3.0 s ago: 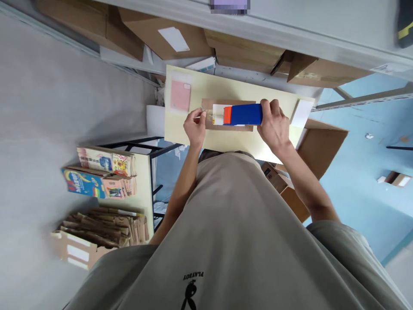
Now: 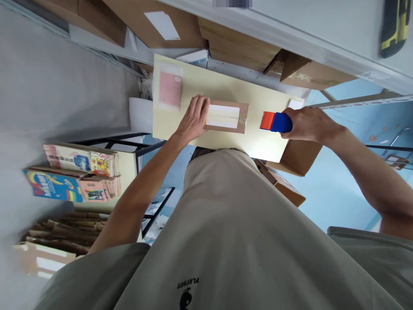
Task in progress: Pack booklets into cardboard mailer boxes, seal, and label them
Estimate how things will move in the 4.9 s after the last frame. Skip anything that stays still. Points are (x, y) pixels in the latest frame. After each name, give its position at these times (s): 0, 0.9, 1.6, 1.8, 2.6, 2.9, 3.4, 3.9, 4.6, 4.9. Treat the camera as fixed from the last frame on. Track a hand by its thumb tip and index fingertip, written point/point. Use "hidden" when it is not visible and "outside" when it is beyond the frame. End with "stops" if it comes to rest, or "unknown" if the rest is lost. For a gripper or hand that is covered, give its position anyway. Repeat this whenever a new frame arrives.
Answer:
small cardboard mailer box: (223, 116) (225, 114) (228, 110) (225, 110) (221, 113) (225, 115) (223, 105) (221, 109) (222, 112) (223, 112)
blue and orange tape dispenser: (276, 122) (261, 118) (282, 108) (327, 48) outside stops
left hand: (218, 122)/(209, 100) (218, 128)/(212, 100) (228, 132)/(229, 91) (251, 116)/(263, 71) (213, 112)/(196, 103) (207, 109)/(204, 112) (200, 129)/(200, 122) (196, 98)/(198, 94) (200, 112)/(197, 110) (199, 106)/(193, 112)
right hand: (281, 134)/(284, 120) (256, 126)/(259, 115) (290, 107)/(277, 108) (318, 73)/(324, 40) (230, 114)/(243, 107) (246, 110)/(246, 110) (243, 132)/(241, 127) (251, 113)/(247, 113) (239, 120)/(243, 121) (250, 120)/(249, 129)

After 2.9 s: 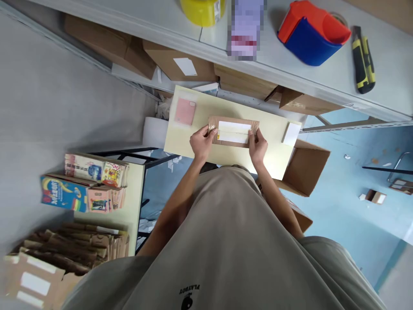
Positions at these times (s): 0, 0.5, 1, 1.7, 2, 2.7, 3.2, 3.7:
small cardboard mailer box: (233, 133) (231, 125) (229, 128) (230, 131) (231, 131) (219, 117) (211, 113) (220, 118)
pink booklet in translucent sleeve: (185, 110) (185, 110) (185, 110) (185, 110) (185, 110) (185, 110) (179, 101) (177, 106)
left hand: (217, 128)/(214, 131) (209, 144)/(209, 139) (207, 119)/(209, 115) (210, 130)/(207, 128) (209, 125)/(204, 130) (193, 120)/(185, 110) (185, 115)/(183, 112) (170, 113)/(172, 122)
right hand: (251, 129)/(251, 130) (248, 148)/(245, 144) (255, 132)/(251, 132) (244, 138)/(247, 139) (254, 138)/(253, 146) (235, 125)/(237, 120) (214, 129)/(214, 127) (193, 120)/(195, 117)

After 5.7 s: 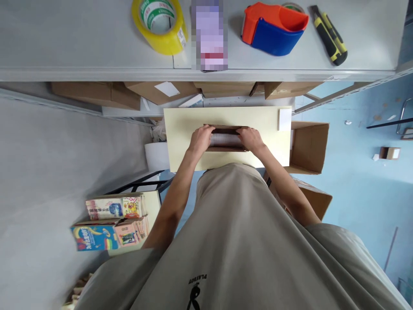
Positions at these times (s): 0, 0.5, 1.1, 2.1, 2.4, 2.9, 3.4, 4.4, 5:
small cardboard mailer box: (226, 139) (226, 139) (226, 139) (225, 138) (230, 141) (234, 143) stops
blue and orange tape dispenser: (275, 28) (275, 28) (275, 28) (275, 28) (275, 28) (275, 28) (273, 27) (216, 152) (210, 160)
left hand: (210, 133)/(217, 130) (209, 145)/(209, 136) (215, 144)/(214, 138) (211, 133)/(205, 133) (215, 138)/(209, 138) (222, 130)/(223, 119) (252, 76)/(259, 73) (201, 147)/(204, 142) (206, 147)/(205, 151)
right hand: (241, 135)/(236, 136) (249, 145)/(247, 137) (246, 143)/(241, 136) (243, 135)/(245, 136) (246, 137)/(250, 139) (251, 127)/(252, 119) (264, 39)/(271, 34) (214, 162)/(224, 158) (207, 163)/(227, 165)

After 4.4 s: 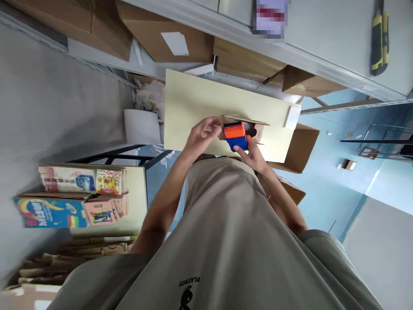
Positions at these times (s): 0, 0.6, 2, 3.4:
blue and orange tape dispenser: (236, 136) (229, 143) (247, 134) (253, 137)
left hand: (222, 127)/(222, 122) (220, 129)/(216, 133) (221, 124)/(219, 122) (235, 138)/(234, 131)
right hand: (232, 146)/(237, 145) (224, 146)/(242, 152) (238, 137)/(255, 135) (242, 137)/(260, 132)

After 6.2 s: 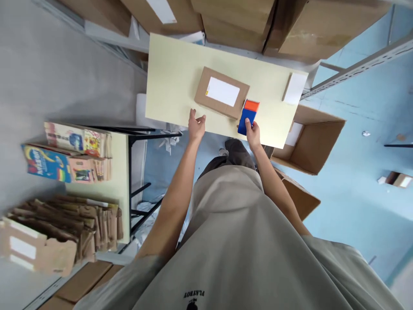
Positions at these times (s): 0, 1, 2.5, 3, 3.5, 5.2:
small cardboard mailer box: (222, 92) (222, 92) (222, 92) (220, 91) (218, 91) (195, 93)
blue and orange tape dispenser: hidden (242, 162) (266, 130) (266, 133) (242, 138) (206, 120)
left hand: (208, 111)/(200, 107) (225, 161)/(224, 162) (230, 111)/(225, 111) unknown

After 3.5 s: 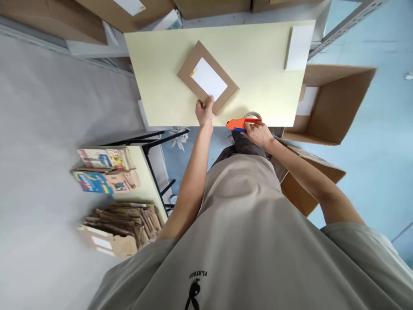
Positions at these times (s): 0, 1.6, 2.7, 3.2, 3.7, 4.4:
small cardboard mailer box: (208, 78) (185, 89) (177, 86) (167, 74) (174, 73) (174, 73)
blue and orange tape dispenser: (245, 124) (204, 115) (207, 105) (208, 100) (237, 80) (222, 52)
left hand: (215, 94)/(210, 95) (206, 84)/(182, 66) (205, 93)/(189, 68) (195, 86)/(179, 70) (204, 94)/(190, 76) (209, 93)/(194, 79)
right hand: (242, 132)/(245, 125) (205, 119)/(202, 120) unknown

